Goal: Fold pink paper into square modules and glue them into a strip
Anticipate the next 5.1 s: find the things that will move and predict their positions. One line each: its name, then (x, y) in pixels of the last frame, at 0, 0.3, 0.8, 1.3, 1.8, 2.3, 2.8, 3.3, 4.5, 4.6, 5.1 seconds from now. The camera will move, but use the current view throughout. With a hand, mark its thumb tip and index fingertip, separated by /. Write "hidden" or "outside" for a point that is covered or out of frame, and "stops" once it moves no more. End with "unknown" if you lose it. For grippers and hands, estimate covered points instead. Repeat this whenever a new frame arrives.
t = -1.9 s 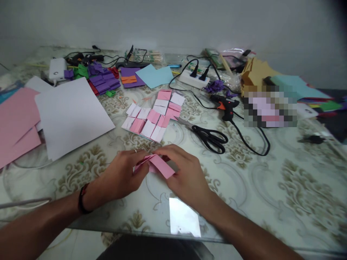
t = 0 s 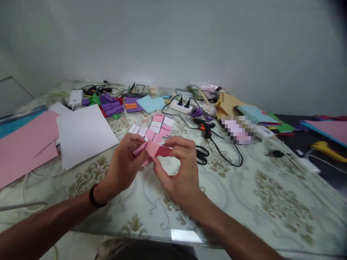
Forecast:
folded pink paper piece: (152, 151) (180, 73) (176, 52) (190, 54) (185, 62) (185, 62) (193, 54) (181, 71) (183, 58) (190, 57) (237, 64)
left hand: (150, 150)/(145, 143) (168, 78)/(156, 45) (165, 59)/(155, 48) (186, 65)/(171, 52) (179, 67)/(168, 54) (158, 80)/(173, 42) (149, 81)/(186, 32) unknown
right hand: (157, 157)/(166, 153) (177, 87)/(214, 63) (182, 53)/(200, 36) (181, 61)/(203, 48) (200, 51)/(221, 24) (191, 58)/(208, 17) (221, 72)/outside (231, 28)/(207, 47) (186, 89)/outside (189, 85)/outside (230, 55)/(267, 1)

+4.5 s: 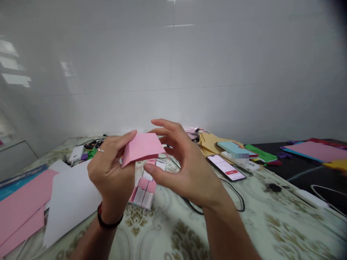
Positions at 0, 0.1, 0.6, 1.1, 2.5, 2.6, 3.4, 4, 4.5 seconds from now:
folded pink paper piece: (142, 147) (144, 148) (163, 154) (164, 147) (150, 152) (148, 153) (140, 165) (147, 161) (149, 170)
left hand: (126, 149)/(139, 132) (129, 149)/(142, 133) (142, 150)/(155, 140) (145, 145)/(155, 140) (143, 149)/(141, 142) (142, 150)/(140, 143) (134, 149)/(135, 153) (142, 149)/(141, 152) (142, 153)/(143, 156)
right hand: (145, 164)/(151, 123) (148, 160)/(150, 125) (163, 146)/(165, 133) (170, 147)/(161, 133) (158, 140)/(157, 145) (158, 141)/(157, 146) (158, 154)/(162, 157) (148, 149)/(150, 150) (147, 153)/(147, 155)

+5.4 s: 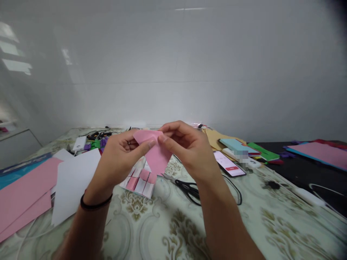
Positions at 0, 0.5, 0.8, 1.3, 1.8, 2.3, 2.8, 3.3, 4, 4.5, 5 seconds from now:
folded pink paper piece: (156, 151) (161, 217) (161, 221) (159, 223) (160, 228) (161, 228) (158, 214) (162, 213) (159, 206) (159, 222) (156, 216)
left hand: (157, 141)/(159, 143) (155, 200)/(157, 199) (152, 209)/(156, 214) (157, 214)/(159, 212) (159, 216)/(160, 216) (158, 213)/(158, 220) (155, 205)/(154, 207) (157, 213)/(158, 214) (156, 211)/(153, 208) (161, 226)/(158, 230) unknown
right hand: (157, 137)/(158, 135) (164, 200)/(163, 197) (166, 205)/(166, 209) (160, 213)/(163, 216) (162, 215)/(163, 224) (163, 212)/(161, 216) (162, 225)/(157, 222) (162, 219)/(160, 201) (162, 206)/(166, 216) (161, 209)/(165, 221) (158, 213)/(166, 225)

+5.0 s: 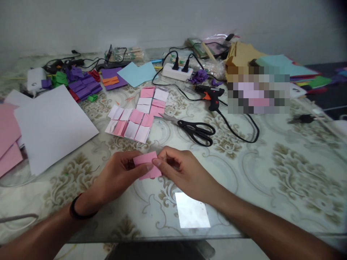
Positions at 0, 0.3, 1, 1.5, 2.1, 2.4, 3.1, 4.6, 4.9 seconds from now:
folded pink paper piece: (147, 165) (149, 168) (148, 168) (157, 154) (154, 150) (154, 151) (153, 153) (157, 156) (157, 155)
right hand: (150, 162)/(160, 171) (152, 167)/(162, 179) (168, 161)/(165, 161) (161, 154)/(159, 149) (158, 159)/(156, 149) (158, 154)/(157, 153) (161, 152)/(156, 152) (160, 148)/(169, 157) (161, 146)/(168, 154)

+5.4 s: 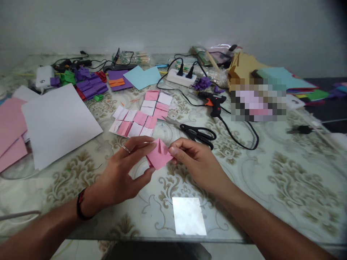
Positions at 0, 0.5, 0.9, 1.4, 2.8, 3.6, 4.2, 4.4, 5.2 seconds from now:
folded pink paper piece: (159, 155) (156, 157) (157, 162) (160, 163) (156, 163) (150, 163) (154, 163) stops
left hand: (148, 164)/(159, 147) (148, 154)/(157, 152) (148, 157)/(158, 157) (150, 163)/(150, 157) (152, 161)/(144, 163) (150, 159)/(152, 153) (155, 162)/(153, 165) (156, 161)/(154, 166) (151, 158)/(147, 153)
right hand: (166, 147)/(170, 156) (168, 156)/(161, 151) (163, 162)/(158, 153) (165, 161)/(163, 161) (155, 163)/(167, 165) (154, 160)/(157, 149) (154, 162)/(159, 162) (156, 160)/(160, 164) (153, 163)/(160, 165)

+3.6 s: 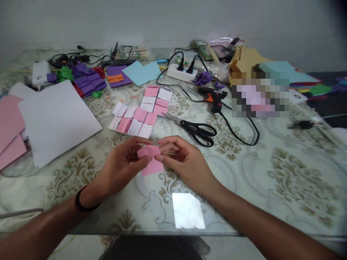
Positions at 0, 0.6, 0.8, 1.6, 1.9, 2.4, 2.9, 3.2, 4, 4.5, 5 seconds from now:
folded pink paper piece: (151, 159) (154, 160) (155, 158) (156, 159) (161, 158) (154, 164) (153, 171) (156, 168) (157, 162) (157, 163) (161, 162)
left hand: (150, 156)/(152, 150) (155, 158)/(153, 162) (156, 158)/(154, 163) (151, 155)/(147, 150) (154, 157)/(155, 160) (153, 160)/(150, 167) (151, 163)/(151, 172) (153, 162)/(148, 172) (153, 162)/(147, 172) (154, 160)/(151, 159) (150, 157)/(152, 159)
right hand: (154, 156)/(157, 146) (154, 158)/(160, 159) (156, 156)/(161, 160) (153, 159)/(161, 161) (155, 157)/(159, 162) (155, 158)/(161, 159) (155, 162)/(156, 166) (153, 163)/(158, 167) (158, 155)/(161, 163) (155, 158)/(159, 148) (157, 157)/(158, 160)

